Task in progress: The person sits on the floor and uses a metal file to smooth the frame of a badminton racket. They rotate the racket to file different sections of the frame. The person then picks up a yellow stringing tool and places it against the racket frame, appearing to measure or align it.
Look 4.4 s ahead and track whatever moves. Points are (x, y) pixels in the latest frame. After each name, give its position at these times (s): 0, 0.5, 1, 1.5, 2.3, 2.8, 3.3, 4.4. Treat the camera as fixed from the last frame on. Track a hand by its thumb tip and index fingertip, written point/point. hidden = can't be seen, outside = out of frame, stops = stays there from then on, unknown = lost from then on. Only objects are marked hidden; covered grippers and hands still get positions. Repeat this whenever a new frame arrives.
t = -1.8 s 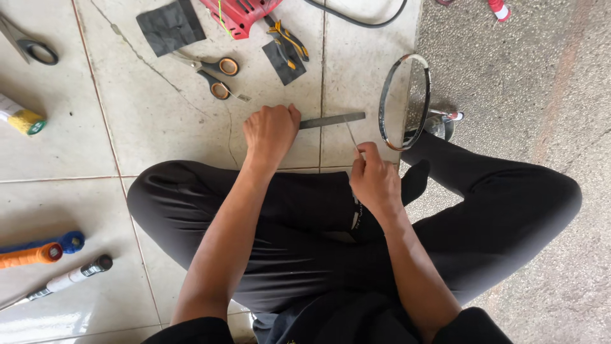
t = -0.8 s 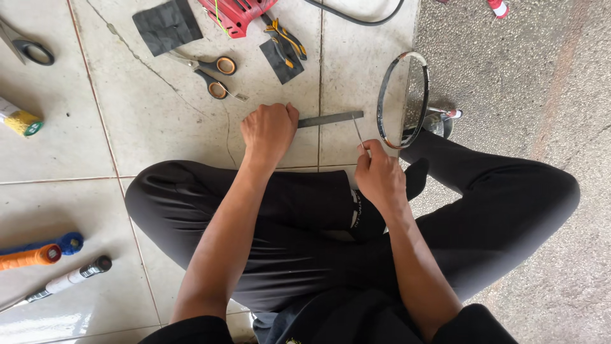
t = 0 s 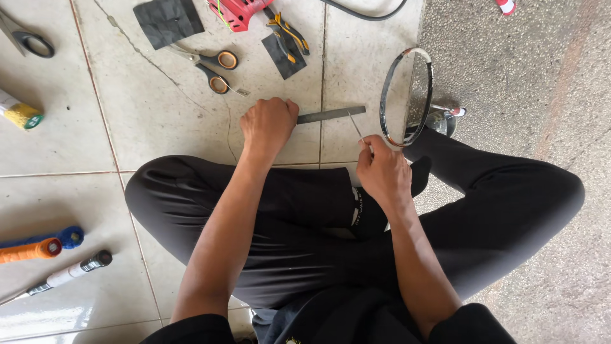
flat metal file with blue handle: (323, 116) (322, 115) (323, 115) (323, 115) (325, 113) (328, 111) (325, 105) (309, 76)
small screwdriver with brownish handle: (363, 140) (367, 138) (362, 143) (369, 142) (344, 150) (346, 150) hidden hidden
left hand: (288, 103)/(280, 118) (287, 103)/(281, 118) (288, 103)/(281, 120) (287, 102)/(281, 121) (294, 100)/(287, 119) (299, 96)/(291, 119) (299, 91)/(286, 110) (281, 82)/(270, 99)
right hand: (363, 148)/(360, 148) (367, 143)/(363, 143) (361, 151)/(359, 151) (367, 150)/(364, 148) (346, 150)/(336, 146) (344, 145)/(334, 144) (396, 149)/(376, 142) (375, 128)/(361, 130)

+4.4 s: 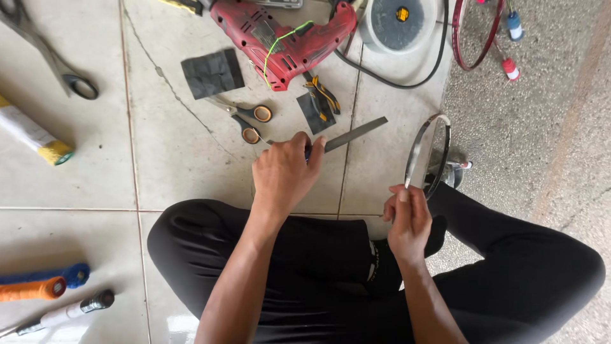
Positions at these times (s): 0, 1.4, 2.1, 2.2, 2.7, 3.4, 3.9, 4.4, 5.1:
flat metal file with blue handle: (346, 139) outside outside outside outside outside outside outside outside
black, white and orange badminton racket: (429, 161) (513, 152) (529, 104) (528, 94) (508, 73) (562, 179) (513, 303) (498, 305) outside
left hand: (319, 142)/(304, 155) (469, 141)/(469, 165) (534, 47)/(528, 41) (526, 38)/(527, 33) (503, 11)/(482, 26) (559, 89)/(534, 103) (509, 242)/(496, 243) (486, 329)/(511, 285) outside
right hand: (404, 191)/(389, 191) outside outside/(598, 151) outside/(591, 140) outside/(574, 112) outside outside/(603, 329) outside/(597, 341) outside

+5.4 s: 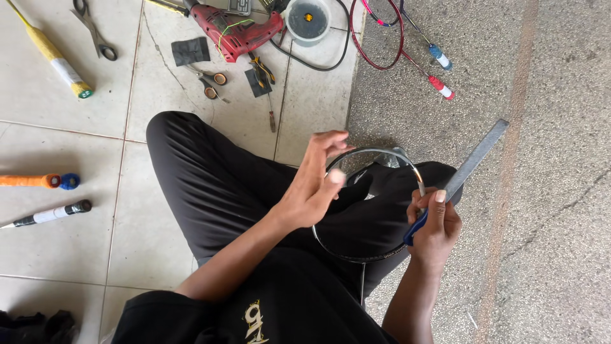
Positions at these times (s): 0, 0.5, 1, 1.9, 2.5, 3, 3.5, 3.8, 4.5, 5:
flat metal file with blue handle: (458, 178) (452, 177) (443, 174) (453, 185) (500, 205) (565, 285) (589, 322) (582, 294) (573, 276) (574, 279)
black, white and orange badminton racket: (368, 207) (360, 207) (355, 209) (361, 211) (397, 210) (424, 221) (440, 231) (440, 231) (427, 226) (428, 225)
left hand: (337, 174)/(345, 136) (355, 151)/(358, 151) (325, 115)/(325, 83) (364, 160)/(338, 177) (396, 194)/(345, 192) (423, 231)/(360, 210) (432, 256)/(370, 223) (415, 245)/(445, 243) (387, 276)/(397, 224) (404, 274)/(437, 238)
right hand: (443, 192)/(418, 208) (434, 191)/(410, 208) (428, 188)/(404, 207) (433, 202)/(409, 221) (461, 224)/(435, 233) (497, 271)/(464, 261) (521, 294)/(480, 274) (527, 276)/(478, 266) (520, 265)/(472, 261) (513, 267)/(469, 260)

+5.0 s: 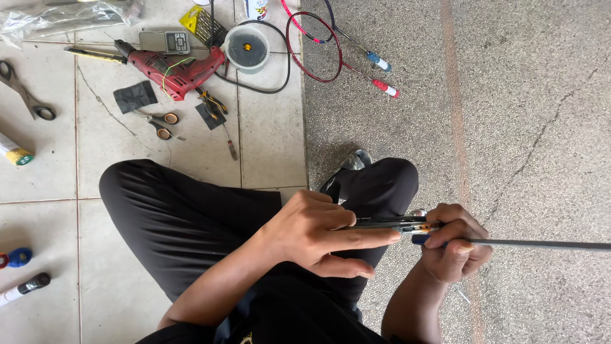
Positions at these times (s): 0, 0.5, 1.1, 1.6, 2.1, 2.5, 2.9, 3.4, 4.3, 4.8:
flat metal file with blue handle: (516, 244) (511, 238) (435, 119) (419, 153) (364, 147) (332, 125) (347, 95) (325, 89) (356, 119) (329, 87)
black, white and orange badminton racket: (387, 224) (383, 221) (349, 124) (340, 103) (336, 101) (328, 91) (327, 97) stops
left hand: (372, 275)/(393, 235) (375, 242)/(372, 214) (342, 135)/(330, 141) (319, 101)/(310, 114) (322, 105)/(305, 115) (311, 96)/(300, 114) (313, 101)/(298, 115) (308, 99)/(294, 114) (311, 106)/(296, 119) (313, 101)/(301, 121)
right hand: (465, 245)/(432, 247) (463, 240)/(427, 240) (418, 139)/(397, 159) (401, 171)/(405, 158) (363, 181)/(373, 155) (334, 153)/(336, 130) (347, 128)/(353, 107) (329, 122)/(332, 95) (354, 152)/(361, 130) (338, 117)/(334, 92)

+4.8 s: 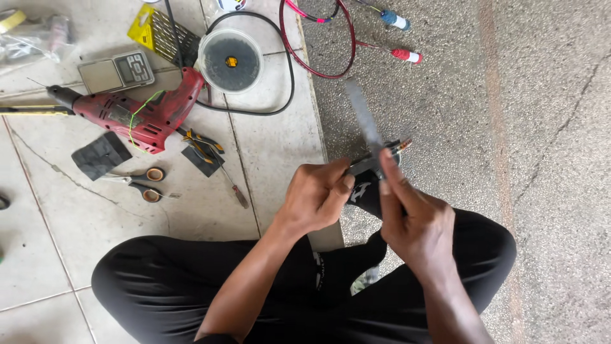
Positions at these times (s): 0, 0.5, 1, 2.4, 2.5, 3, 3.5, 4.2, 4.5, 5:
flat metal file with blue handle: (373, 141) (396, 215) (404, 176) (415, 175) (419, 218) (395, 149) (362, 148) (387, 153) (366, 192) (372, 204)
black, white and orange badminton racket: (370, 161) (368, 156) (371, 158) (370, 172) (370, 170) (368, 168) (362, 159) (363, 163) (358, 159) (358, 164)
left hand: (353, 172)/(336, 195) (338, 177)/(326, 190) (343, 181)/(337, 192) (357, 196)/(346, 202) (351, 194)/(340, 201) (347, 191)/(337, 205) (335, 179)/(330, 195) (326, 187)/(321, 195) (325, 174)/(313, 189) (324, 180)/(318, 194)
right hand: (392, 185)/(384, 154) (406, 254)/(409, 233) (410, 219)/(416, 196) (415, 221)/(421, 198) (424, 259)/(431, 240) (408, 200)/(400, 177) (376, 186)/(373, 161) (396, 203)/(401, 171) (379, 231)/(376, 205) (383, 248)/(382, 222)

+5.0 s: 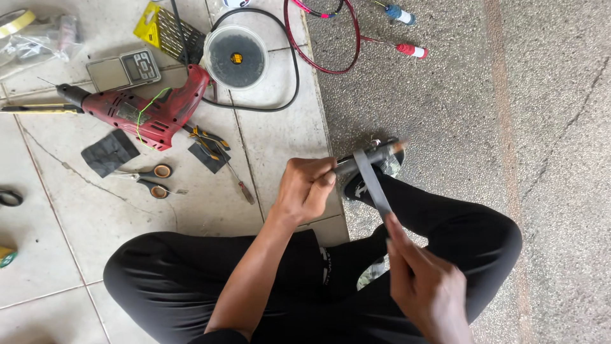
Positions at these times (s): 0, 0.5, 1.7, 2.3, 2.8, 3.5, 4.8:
flat metal file with blue handle: (380, 199) (397, 203) (458, 144) (449, 133) (421, 249) (394, 231) (378, 168)
black, white and orange badminton racket: (366, 159) (367, 157) (381, 180) (371, 163) (374, 162) (371, 167) (359, 165)
left hand: (332, 175)/(325, 189) (326, 175)/(317, 190) (390, 219)/(351, 220) (391, 211)/(353, 198) (374, 197)/(353, 209) (371, 199)/(347, 215) (357, 192)/(330, 210)
right hand: (391, 243)/(390, 217) (405, 251)/(405, 226) (433, 193)/(432, 187) (428, 170)/(425, 161) (429, 285)/(432, 267) (407, 269)/(402, 249) (396, 210)/(386, 181)

